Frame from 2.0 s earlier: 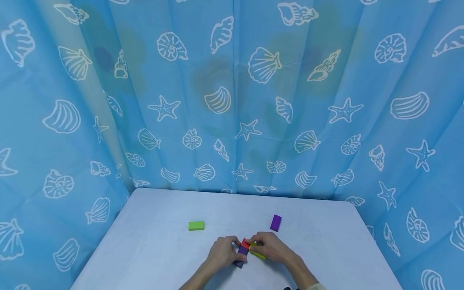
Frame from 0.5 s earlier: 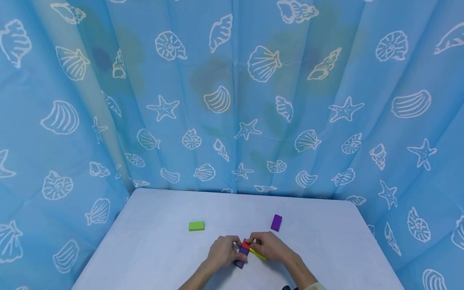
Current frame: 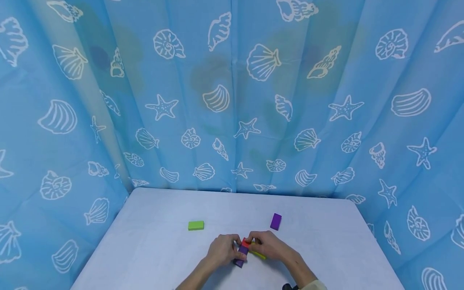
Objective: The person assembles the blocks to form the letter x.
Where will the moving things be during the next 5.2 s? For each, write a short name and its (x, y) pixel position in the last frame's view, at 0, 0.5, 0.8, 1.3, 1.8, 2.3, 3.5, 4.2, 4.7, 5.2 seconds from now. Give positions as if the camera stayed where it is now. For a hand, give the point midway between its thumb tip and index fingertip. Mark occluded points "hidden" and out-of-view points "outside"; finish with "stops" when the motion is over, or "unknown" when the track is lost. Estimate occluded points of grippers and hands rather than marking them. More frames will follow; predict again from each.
left hand: (248, 248) (248, 247) (247, 247) (247, 247) (247, 246) (246, 244) (238, 234) (234, 233) (229, 229) (221, 224)

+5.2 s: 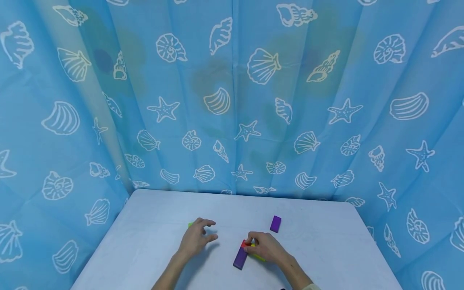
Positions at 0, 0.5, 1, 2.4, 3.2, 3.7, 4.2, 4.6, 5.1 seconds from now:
left hand: (221, 226) (214, 223) (208, 223) (201, 223) stops

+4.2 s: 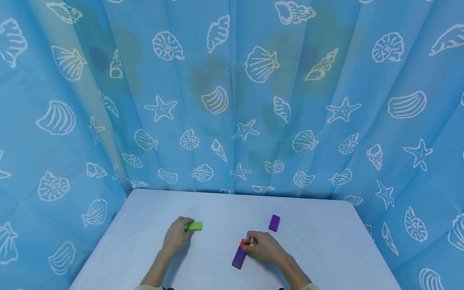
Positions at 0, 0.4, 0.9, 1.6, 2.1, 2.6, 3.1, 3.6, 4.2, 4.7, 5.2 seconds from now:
lime green rectangular block: (194, 226) (194, 226) (195, 226) (198, 227) (201, 228) (204, 229) (207, 228) (208, 227) (210, 227) stops
left hand: (199, 223) (199, 223) (200, 223) (202, 223) (205, 224) (208, 225) (211, 223) (212, 223) (213, 223) (215, 225) (217, 225)

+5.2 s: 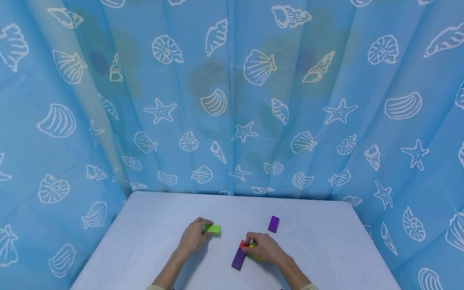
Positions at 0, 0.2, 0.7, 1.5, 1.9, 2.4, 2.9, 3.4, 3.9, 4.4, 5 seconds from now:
lime green rectangular block: (212, 230) (213, 230) (215, 230) (218, 231) (218, 232) (220, 233) (221, 233) (223, 234) (225, 234) (226, 236) (229, 238)
left hand: (216, 226) (217, 226) (219, 226) (221, 227) (222, 228) (223, 229) (225, 229) (226, 230) (228, 230) (230, 231) (232, 233)

